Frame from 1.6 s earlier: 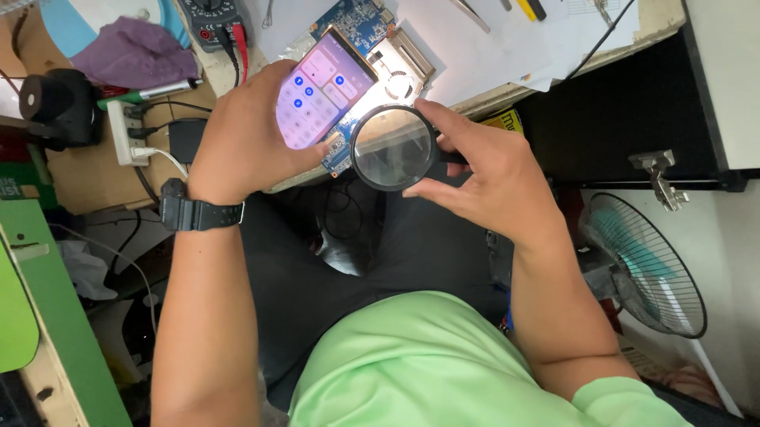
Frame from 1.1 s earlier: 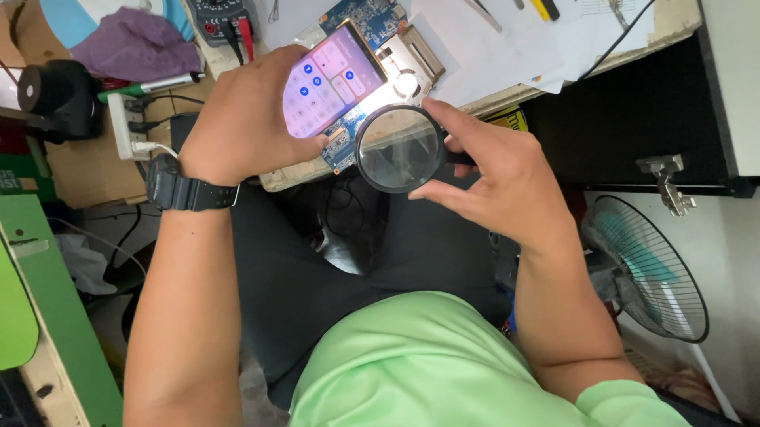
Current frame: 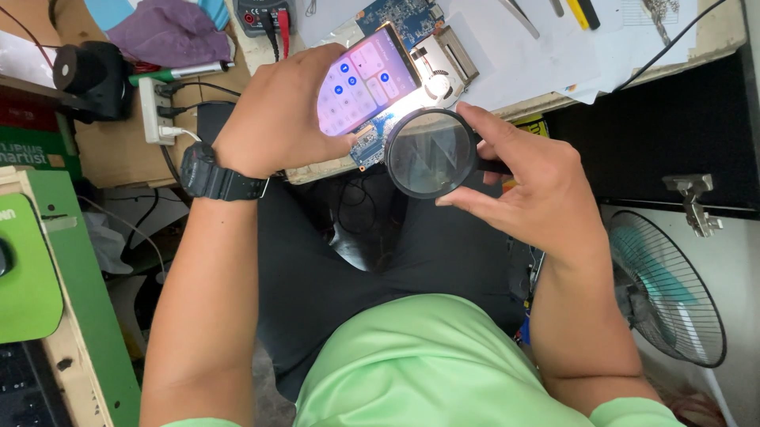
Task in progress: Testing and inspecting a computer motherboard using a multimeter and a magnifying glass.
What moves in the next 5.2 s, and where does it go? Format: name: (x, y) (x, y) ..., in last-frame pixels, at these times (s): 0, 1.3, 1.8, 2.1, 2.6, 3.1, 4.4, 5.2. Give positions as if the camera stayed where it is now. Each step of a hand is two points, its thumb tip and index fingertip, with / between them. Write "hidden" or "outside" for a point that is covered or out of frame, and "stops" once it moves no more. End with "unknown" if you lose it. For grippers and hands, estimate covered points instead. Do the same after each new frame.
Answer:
smartphone with lit screen: (366, 79) (378, 84) stops
black magnifying glass: (431, 154) (432, 155) (428, 154) (426, 152) (421, 141) stops
left hand: (352, 136)/(350, 55) (366, 136)/(359, 47) (365, 140)/(365, 54) stops
right hand: (441, 200)/(462, 115) (443, 200)/(466, 118) (442, 199)/(463, 114) (440, 196)/(459, 110) (431, 185)/(447, 105) stops

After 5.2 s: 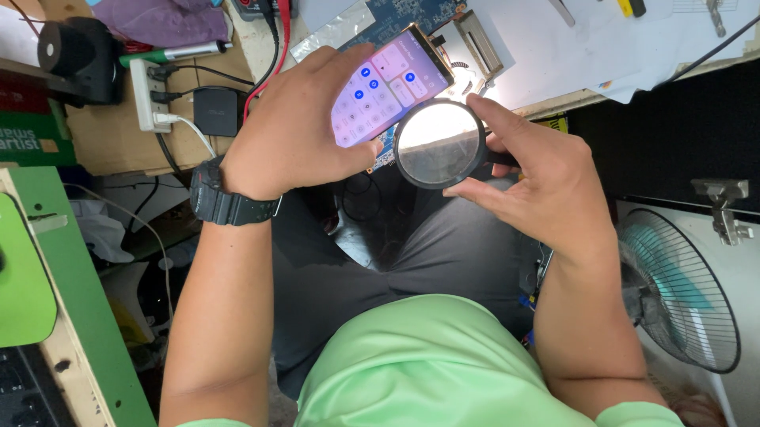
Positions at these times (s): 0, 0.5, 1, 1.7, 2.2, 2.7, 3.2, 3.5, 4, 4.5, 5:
black magnifying glass: (439, 144) (438, 145) (442, 146) (445, 158) (448, 160) (450, 162) stops
right hand: (448, 192)/(472, 107) (447, 193)/(469, 110) (450, 194)/(472, 109) (456, 203)/(484, 118) (457, 202)/(489, 120) (460, 205)/(493, 120) (461, 205)/(495, 120) stops

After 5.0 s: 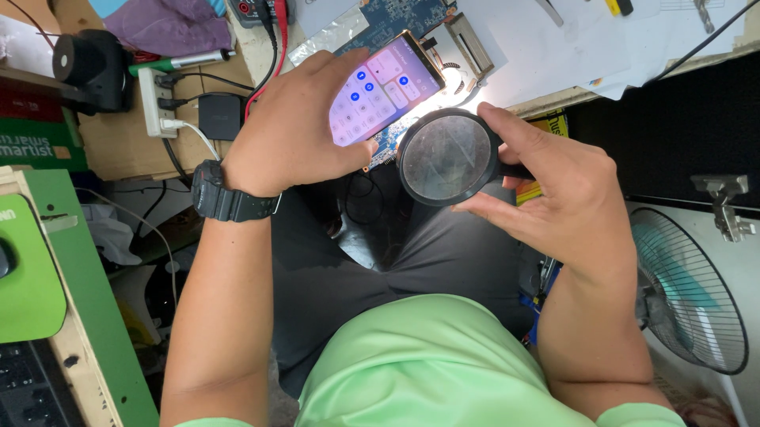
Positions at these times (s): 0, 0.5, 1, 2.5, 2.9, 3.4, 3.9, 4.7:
smartphone with lit screen: (382, 89) (383, 89) (382, 90) (383, 89) (382, 87) (382, 88) (382, 88) (304, 117)
black magnifying glass: (446, 157) (447, 157) (446, 157) (444, 158) (447, 156) (446, 157) (445, 156) (475, 108)
left hand: (366, 147)/(369, 51) (366, 147)/(369, 52) (367, 148)/(369, 51) (367, 146)/(370, 52) (366, 146)/(371, 53) (367, 146)/(370, 51) (366, 145)/(369, 51) (326, 171)/(278, 81)
right hand: (458, 199)/(488, 115) (459, 200)/(489, 118) (458, 200)/(487, 116) (456, 201)/(486, 118) (460, 200)/(491, 113) (459, 201)/(490, 116) (457, 201)/(489, 114) (478, 163)/(510, 78)

